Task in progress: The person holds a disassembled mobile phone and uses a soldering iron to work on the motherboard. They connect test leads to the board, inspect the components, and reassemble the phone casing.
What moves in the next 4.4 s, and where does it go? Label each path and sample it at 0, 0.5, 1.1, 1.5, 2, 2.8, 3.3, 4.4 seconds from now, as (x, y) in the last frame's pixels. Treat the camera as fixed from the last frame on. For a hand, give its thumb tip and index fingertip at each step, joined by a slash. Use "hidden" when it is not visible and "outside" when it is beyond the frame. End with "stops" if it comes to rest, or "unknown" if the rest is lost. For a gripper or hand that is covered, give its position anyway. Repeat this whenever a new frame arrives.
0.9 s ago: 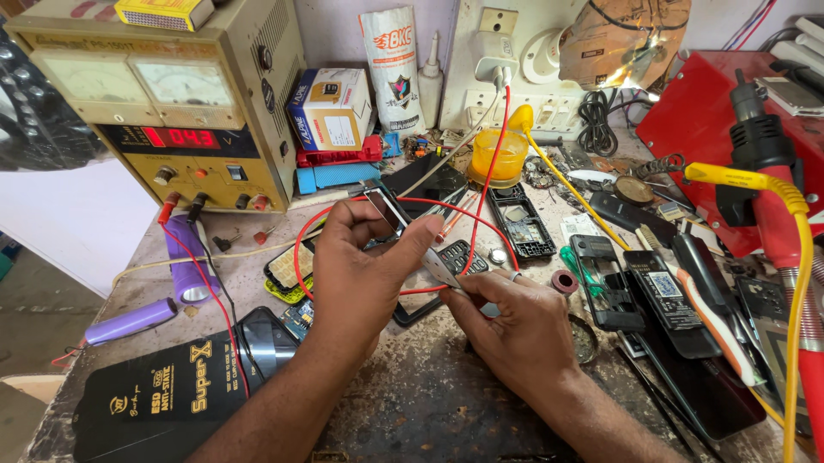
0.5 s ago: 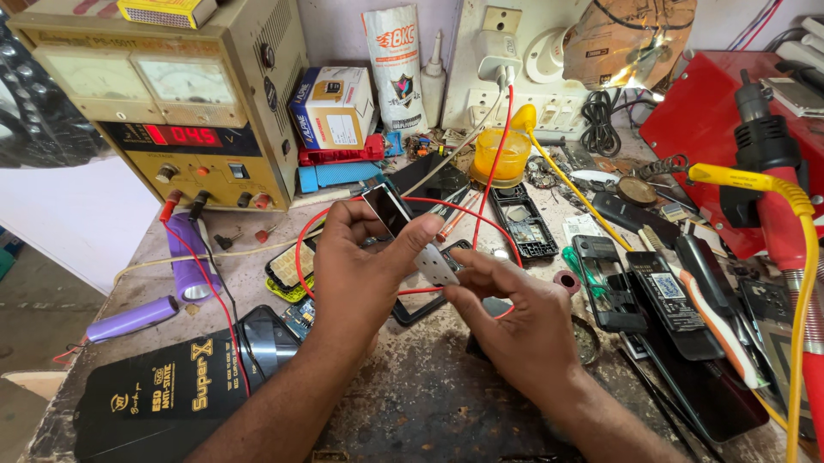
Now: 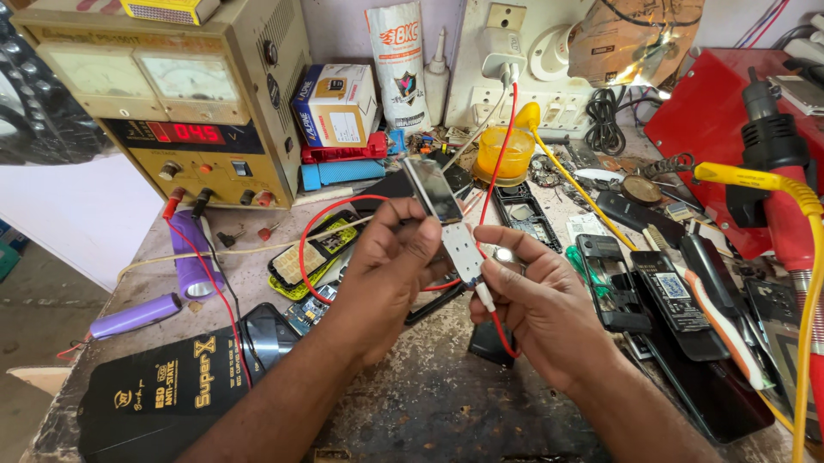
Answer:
phone motherboard with screen: (447, 221) (446, 224) (458, 232) (455, 227) (469, 234) (469, 240) (472, 242) (442, 212)
white keypad membrane: (462, 250) (461, 258) (468, 264) (466, 257) (476, 266) (480, 265) (481, 265) (499, 254)
left hand: (428, 223)/(431, 214) (440, 234)/(433, 218) (460, 258)/(446, 229) (462, 266)/(442, 230) (473, 278)/(443, 241) (466, 267)/(455, 234) (470, 273)/(465, 208) (425, 235)/(456, 181)
right hand: (489, 263)/(473, 240) (476, 292)/(491, 275) (482, 288)/(498, 273) (482, 287)/(494, 280) (485, 290)/(504, 279) (495, 289)/(486, 272) (484, 284)/(485, 275) (531, 268)/(531, 265)

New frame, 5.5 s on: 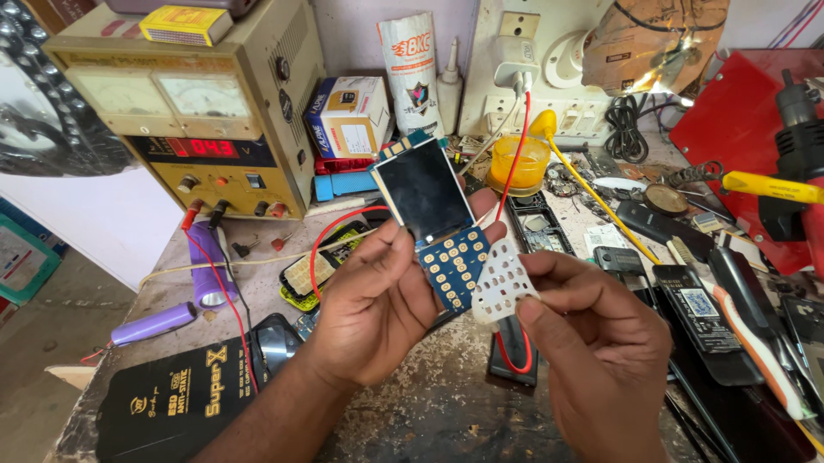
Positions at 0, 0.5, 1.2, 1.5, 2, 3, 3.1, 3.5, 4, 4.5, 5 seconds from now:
phone motherboard with screen: (435, 221) (436, 219) (435, 221) (436, 221) (442, 224) (474, 243) (479, 243) (490, 247) (493, 248) (483, 245) (434, 224)
white keypad membrane: (501, 283) (505, 284) (502, 289) (504, 286) (509, 273) (478, 287) (481, 287) (487, 293) (490, 293) (486, 287) (460, 252)
left hand: (403, 230)/(458, 189) (402, 231)/(461, 194) (399, 228)/(457, 193) (402, 232)/(460, 197) (420, 249)/(455, 197) (481, 289)/(485, 254) (481, 290)/(485, 260) (478, 285)/(486, 274) (478, 281)/(482, 278) (484, 294)/(486, 278) (468, 267)/(451, 236)
right hand: (531, 311)/(541, 301) (537, 313)/(545, 306) (529, 325)/(541, 326) (537, 317)/(545, 309) (555, 286)/(543, 279) (503, 283)/(491, 272) (504, 281)/(490, 273) (504, 281)/(498, 276) (514, 276)/(501, 274) (518, 269)/(494, 270) (484, 301)/(489, 284)

